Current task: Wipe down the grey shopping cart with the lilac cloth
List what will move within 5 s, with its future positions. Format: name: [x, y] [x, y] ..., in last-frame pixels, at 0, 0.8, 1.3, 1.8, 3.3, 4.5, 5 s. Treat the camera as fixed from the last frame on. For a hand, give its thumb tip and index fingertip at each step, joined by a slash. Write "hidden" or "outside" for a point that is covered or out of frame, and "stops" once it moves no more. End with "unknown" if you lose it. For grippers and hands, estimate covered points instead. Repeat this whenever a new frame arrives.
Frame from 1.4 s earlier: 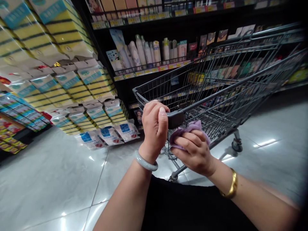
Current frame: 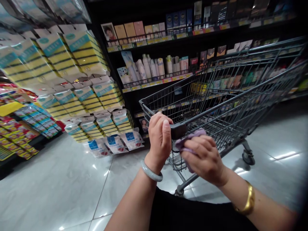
grey wire shopping cart: [214, 108] [213, 108] [209, 109] [208, 111] [207, 111] [213, 99] [214, 108]
lilac cloth: [190, 139] [191, 140] [195, 140] [189, 143] [184, 146] [220, 120] [213, 130]
left hand: [166, 122]/[175, 128] [167, 123]/[175, 128] [167, 123]/[174, 128] [166, 123]/[174, 128] [166, 122]/[173, 127] [188, 129]/[197, 131] [189, 124]/[195, 128]
right hand: [183, 155]/[179, 156] [185, 151]/[181, 153] [192, 145]/[189, 146] [181, 157]/[178, 159] [177, 157]/[175, 159] [219, 120]/[213, 115] [212, 133]/[205, 129]

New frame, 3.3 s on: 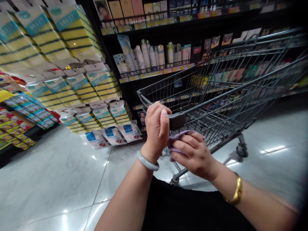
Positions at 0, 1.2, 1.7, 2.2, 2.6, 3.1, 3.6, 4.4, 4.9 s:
grey wire shopping cart: [212, 99] [222, 84] [220, 95] [222, 105] [244, 108] [261, 113] [273, 101] [296, 104] outside
lilac cloth: [183, 137] [226, 108] [218, 119] [260, 121] [299, 120] outside outside hidden outside
left hand: [165, 110]/[173, 117] [190, 117]/[199, 121] [191, 112]/[196, 118] [197, 110]/[197, 113] [233, 115]/[220, 119] [230, 108]/[228, 111] [241, 110]/[232, 113] [293, 111]/[254, 117] [269, 110]/[258, 113]
right hand: [175, 148]/[173, 150] [224, 108]/[218, 103] [217, 122]/[209, 117] [251, 120]/[237, 119] [295, 117]/[287, 117] outside [275, 129]/[264, 116] outside [293, 128]/[293, 116]

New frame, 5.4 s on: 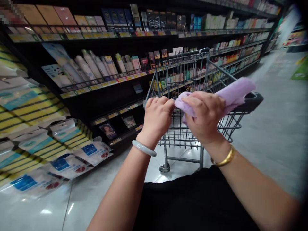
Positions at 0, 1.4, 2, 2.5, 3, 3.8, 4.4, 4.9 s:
grey wire shopping cart: [195, 93] [163, 104] [173, 111] [170, 113] [175, 109] [180, 109] [177, 109] [173, 104]
lilac cloth: [222, 98] [168, 117] [170, 131] [169, 138] [178, 125] [179, 130] [186, 128] [176, 115]
left hand: [173, 106]/[174, 107] [150, 111]/[156, 107] [146, 112]/[152, 106] [146, 116]/[142, 102] [147, 120]/[154, 117] stops
right hand: [188, 109]/[183, 102] [156, 126]/[147, 122] [156, 138]/[148, 138] [156, 144]/[148, 143] [161, 135]/[155, 133] [163, 137]/[158, 135] [165, 137]/[161, 135] [161, 127]/[157, 122]

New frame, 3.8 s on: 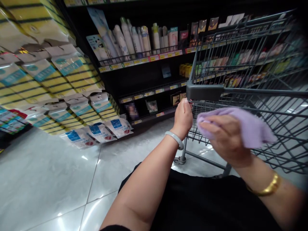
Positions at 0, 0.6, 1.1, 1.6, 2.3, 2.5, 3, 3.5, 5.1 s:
grey wire shopping cart: [243, 95] [240, 94] [237, 85] [230, 93] [237, 93] [238, 95] [233, 95] [231, 96] [238, 94]
lilac cloth: [241, 124] [254, 124] [252, 101] [247, 106] [241, 113] [229, 126] [214, 135] [227, 129] [216, 125]
right hand: [205, 128]/[201, 124] [207, 129]/[204, 125] [210, 115]/[210, 107] unknown

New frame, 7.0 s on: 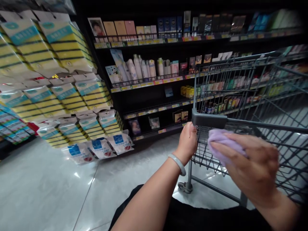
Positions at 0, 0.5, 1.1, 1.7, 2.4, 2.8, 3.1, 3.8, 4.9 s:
grey wire shopping cart: [243, 121] [246, 120] [246, 124] [258, 121] [258, 121] [257, 120] [258, 120] [269, 121] [266, 122]
lilac cloth: [226, 144] [222, 148] [224, 151] [244, 146] [235, 150] [240, 148] [243, 147] [249, 151] [252, 154]
left hand: [193, 125]/[199, 126] [193, 124]/[199, 127] [193, 124]/[197, 128] [193, 123]/[196, 128] [194, 123]/[198, 127] [194, 123]/[198, 127] [194, 123]/[198, 126] [202, 125]/[205, 128] [195, 123]/[197, 128]
right hand: [217, 150]/[210, 146] [215, 153]/[207, 150] [213, 156]/[204, 152] [230, 150]/[227, 145] [220, 153]/[216, 151] [228, 150]/[227, 146] [229, 151]/[225, 146] [235, 152]/[230, 147] [239, 156]/[234, 153]

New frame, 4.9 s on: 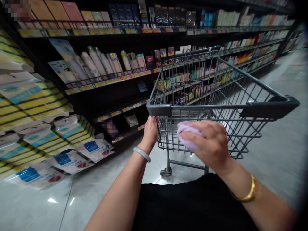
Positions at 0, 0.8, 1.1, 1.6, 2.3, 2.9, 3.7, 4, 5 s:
grey wire shopping cart: [202, 106] [211, 99] [224, 100] [241, 94] [258, 100] [244, 102] [223, 108] [199, 104] [154, 106]
lilac cloth: [192, 133] [180, 117] [190, 112] [246, 110] outside outside outside [290, 114] [191, 120]
left hand: [154, 116]/[159, 119] [177, 122]/[180, 120] [179, 116]/[181, 114] [208, 79]/[203, 87] [288, 78]/[262, 91] [264, 76]/[228, 94] [241, 82]/[211, 100] [218, 88]/[203, 102] [163, 90]/[160, 103]
right hand: [185, 137]/[180, 136] [176, 122]/[168, 115] [185, 111]/[179, 101] [241, 108]/[233, 96] [289, 99]/[283, 87] [303, 98]/[307, 83] [264, 130]/[261, 124] [239, 115]/[234, 109] [180, 122]/[177, 119]

